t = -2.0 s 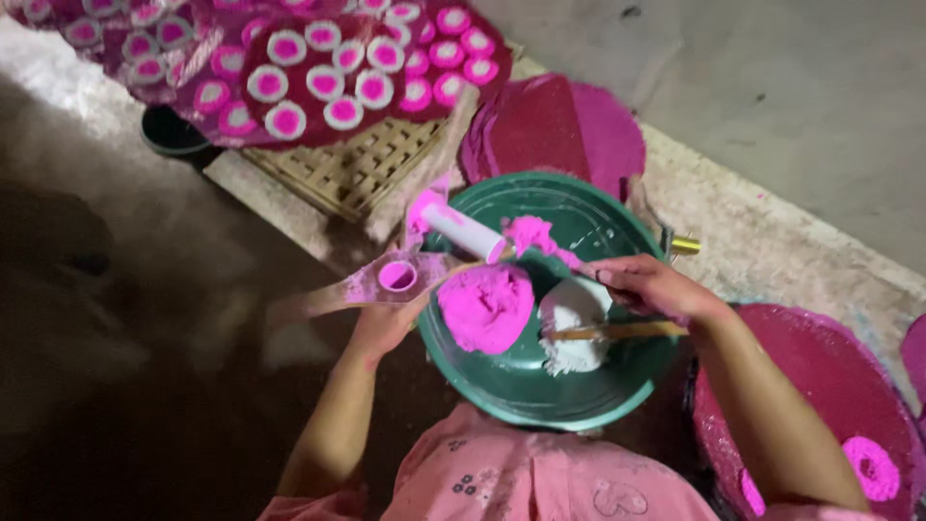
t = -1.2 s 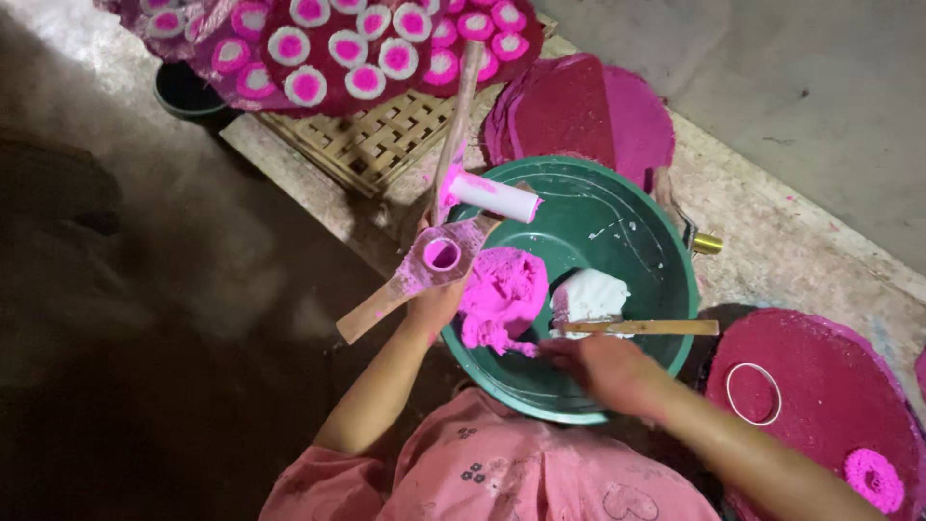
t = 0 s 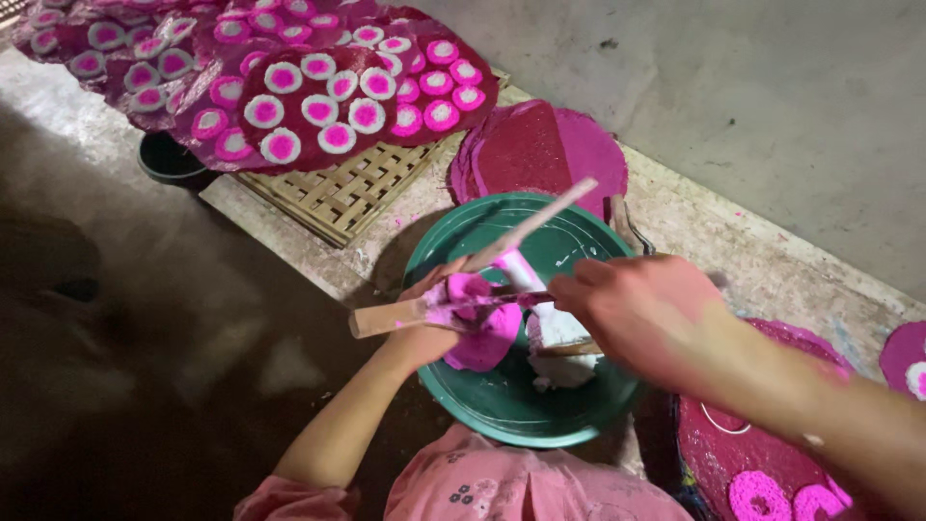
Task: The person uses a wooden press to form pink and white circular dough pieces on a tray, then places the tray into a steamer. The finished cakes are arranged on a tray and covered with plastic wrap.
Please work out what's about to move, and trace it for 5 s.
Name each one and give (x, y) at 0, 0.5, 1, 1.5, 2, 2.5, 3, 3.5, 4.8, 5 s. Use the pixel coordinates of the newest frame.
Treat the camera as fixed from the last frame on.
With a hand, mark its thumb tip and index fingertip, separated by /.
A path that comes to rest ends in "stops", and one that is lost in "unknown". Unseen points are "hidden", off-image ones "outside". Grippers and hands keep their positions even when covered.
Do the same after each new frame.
wooden dough press with brass nozzle: (463, 287) (478, 277) (482, 275) (471, 265) (448, 245) (439, 244) (551, 314) (505, 412) outside outside
wooden spatula for pink dough: (518, 298) (533, 300) (508, 292) (492, 286) (488, 279) (494, 306) hidden hidden (467, 344) (467, 344)
white ring mold: (726, 412) (726, 412) (726, 412) (726, 412) (726, 412) (726, 412) (726, 412) (726, 412) (683, 403) (700, 419)
left hand: (480, 306)/(479, 277) (500, 302)/(499, 262) (493, 298)/(489, 258) (489, 293)/(483, 244) (454, 257)/(442, 226) (454, 262)/(424, 206) (511, 372)/(553, 356) (496, 387)/(520, 371) (662, 424)/(678, 396) (694, 448)/(705, 443)
right hand: (590, 314)/(575, 296) (561, 357)/(563, 308) (533, 313)/(523, 291) (522, 317)/(511, 295) (524, 317)/(492, 272) (521, 335)/(507, 307) (630, 299)/(568, 242) (564, 444)/(548, 438) outside outside

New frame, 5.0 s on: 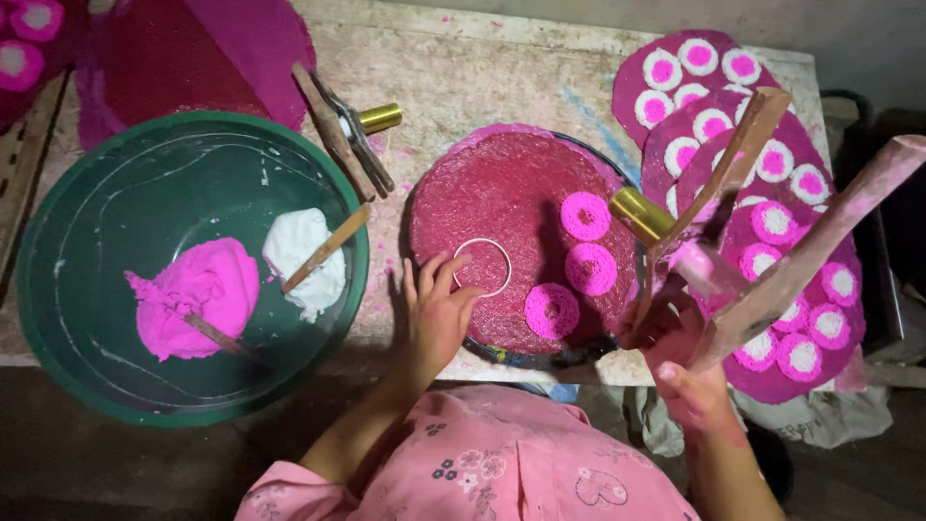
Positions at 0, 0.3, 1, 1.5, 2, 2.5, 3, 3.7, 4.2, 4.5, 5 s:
wooden dough press with brass nozzle: (709, 268) (702, 278) (586, 278) (532, 261) (537, 243) (573, 267) (732, 287) (640, 265) (562, 215) (578, 216) (564, 220)
white ring mold: (482, 268) (499, 288) (502, 278) (502, 278) (502, 278) (502, 278) (513, 274) (550, 242) stops
left hand: (476, 301)/(483, 291) (498, 326)/(501, 313) (471, 213)/(487, 183) (412, 184)/(437, 179) (434, 157)/(456, 161) (475, 196)/(512, 184) (504, 310)/(511, 224) (552, 212)/(577, 172) (448, 131)/(480, 152) (483, 144)/(502, 163) (476, 144)/(492, 161)
right hand: (661, 375)/(654, 297) (674, 381)/(651, 310) (660, 292)/(612, 332) (579, 285)/(588, 337) (574, 271)/(585, 293) (632, 294)/(639, 334) (804, 353)/(693, 325) (701, 310)/(645, 329) (604, 236)/(613, 283) (618, 236)/(632, 269) (601, 241)/(606, 265)

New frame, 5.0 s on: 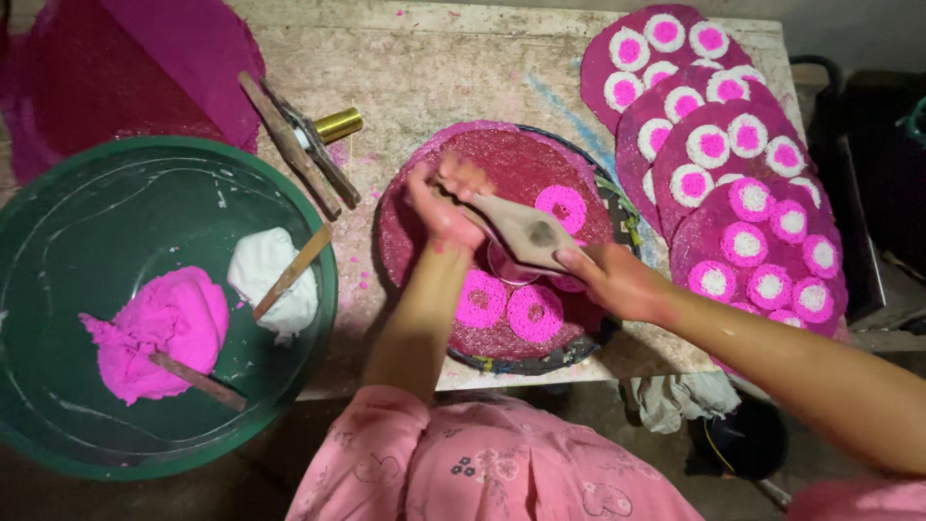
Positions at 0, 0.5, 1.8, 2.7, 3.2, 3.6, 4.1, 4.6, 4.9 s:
wooden dough press with brass nozzle: (524, 234) (705, 235) outside (13, 360) outside outside outside (64, 356) (77, 339)
wooden spatula for pink dough: (198, 381) (198, 381) (198, 381) (198, 381) (200, 365) (201, 353) (78, 402) (2, 420) outside
white ring mold: (514, 260) (518, 259) (457, 241) stops
lump of pink dough: (162, 333) (162, 333) (162, 333) (162, 333) (162, 333) (170, 352) (87, 407) stops
left hand: (426, 162)/(445, 179) (516, 293)/(522, 212) (314, 519)/(344, 468) (63, 382)/(50, 380) (23, 387)/outside (36, 385)/(10, 385) (2, 384)/outside (112, 375)/(80, 343) (122, 365)/(54, 322)
right hand: (562, 255)/(573, 276) (765, 283)/(699, 305) outside (234, 358)/(244, 335) (235, 329)/(203, 296) (252, 348)/(212, 335) (167, 372)/(151, 363) (156, 380)/(105, 362) (104, 397)/(84, 378)

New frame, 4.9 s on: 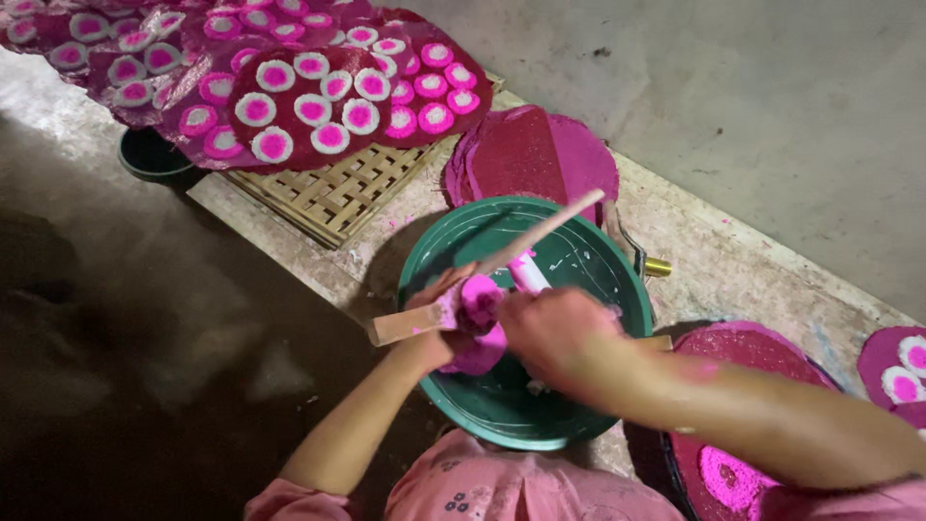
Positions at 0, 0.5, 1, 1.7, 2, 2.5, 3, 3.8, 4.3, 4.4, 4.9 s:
wooden dough press with brass nozzle: (477, 287) (465, 276) (454, 251) (461, 244) (446, 242) (461, 215) (460, 236) (449, 263) (438, 267) (433, 270) (378, 251)
wooden spatula for pink dough: (499, 307) (520, 281) (538, 256) (509, 314) (577, 219) (525, 245) (591, 249) (504, 269) (500, 277) (498, 281) (498, 303)
left hand: (484, 320)/(477, 269) (465, 297)/(458, 252) (469, 275)/(456, 253) (474, 275)/(446, 223) (432, 300)/(447, 289) (465, 270)/(467, 257) (467, 275)/(448, 209) (472, 300)/(429, 230) (460, 305)/(412, 231) (456, 305)/(406, 231) (405, 300)/(396, 271)
right hand: (532, 338)/(527, 319) (581, 315)/(548, 284) (582, 302)/(560, 262) (527, 341)/(512, 309) (608, 244)/(592, 213) (540, 275)/(535, 248) (617, 267)/(601, 247) (517, 286)/(510, 263) (522, 304)/(511, 280) (524, 302)/(511, 281) (498, 327)/(503, 327)

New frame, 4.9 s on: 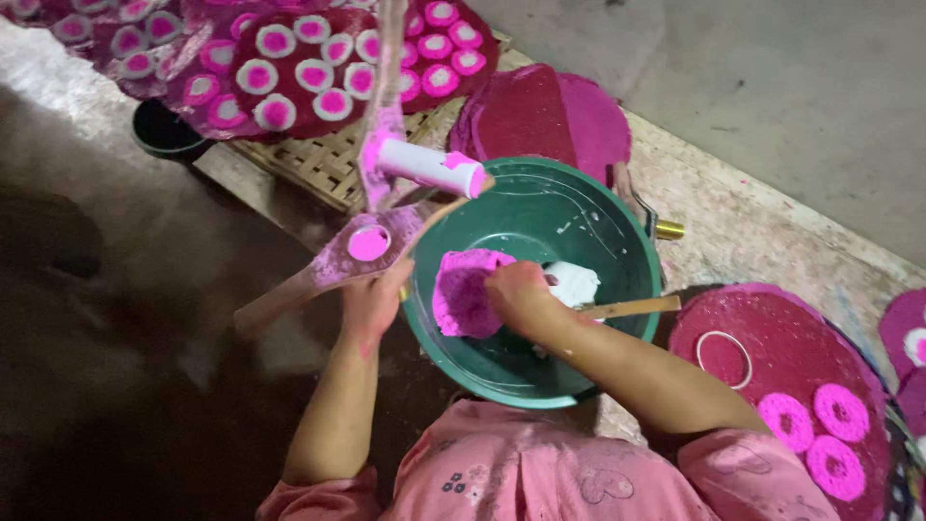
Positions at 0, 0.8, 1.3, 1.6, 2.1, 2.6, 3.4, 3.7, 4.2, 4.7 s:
wooden dough press with brass nozzle: (376, 214) (781, 485) (835, 490) (874, 479) outside (878, 466) (808, 402) (781, 387) (797, 377) (846, 439)
wooden spatula for pink dough: (502, 269) (526, 271) stops
white ring mold: (723, 360) (723, 360) (723, 360) (731, 356) (705, 385) (747, 411) (754, 402) stops
round woven tray with red mesh liner: (781, 398) (781, 398) (781, 398) (781, 398) (767, 401) (804, 395) stops
left hand: (405, 263)/(395, 234) (750, 486)/(748, 445) (810, 515)/(828, 490) (745, 401)/(779, 343) (696, 427)/(731, 407) (776, 409)/(776, 350) (723, 287)/(738, 292) (690, 277)/(707, 291) (712, 273)/(732, 285) (751, 319)/(785, 331)
right hand: (502, 293)/(507, 292) outside outside outside outside outside/(838, 519) (883, 450)/(829, 497) (842, 439)/(820, 502) (838, 431)/(825, 462) (921, 506)/outside

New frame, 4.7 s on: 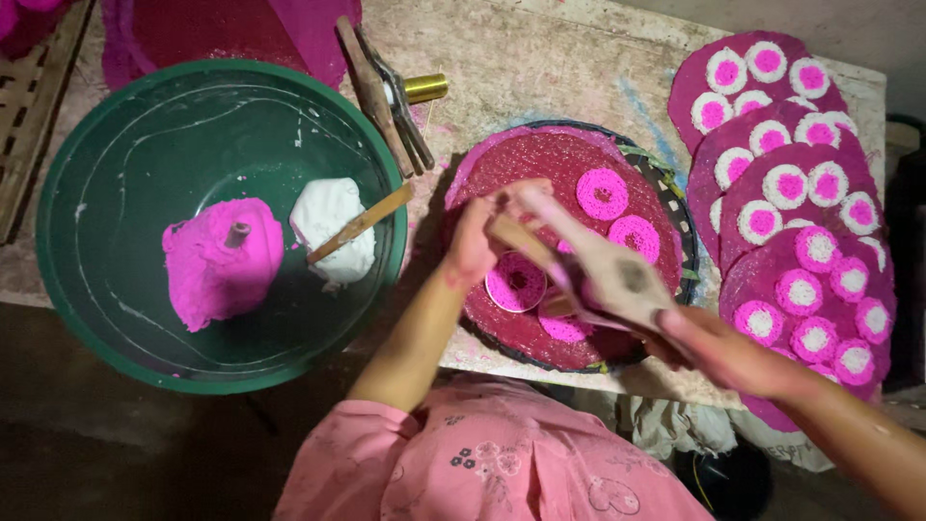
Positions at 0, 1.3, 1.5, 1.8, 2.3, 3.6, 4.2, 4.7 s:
wooden dough press with brass nozzle: (600, 278) (715, 314) (711, 318) (702, 325) (738, 341) (650, 305) (545, 277) (551, 258)
white ring mold: (515, 282) (508, 265) (518, 283) (525, 294) (528, 287) (525, 294) stops
left hand: (487, 193)/(535, 185) (497, 304)/(504, 289) (507, 323)/(516, 311) (513, 331)/(528, 312) (519, 325)/(534, 316) (550, 305)/(519, 208) (416, 171)/(450, 200) (438, 156)/(463, 186)
right hand: (663, 315)/(655, 357) (778, 395)/(666, 348) (774, 397)/(673, 358) (768, 404)/(661, 357) (793, 422)/(680, 363) (717, 389)/(640, 376) (588, 307)/(591, 341) (582, 288)/(595, 284)

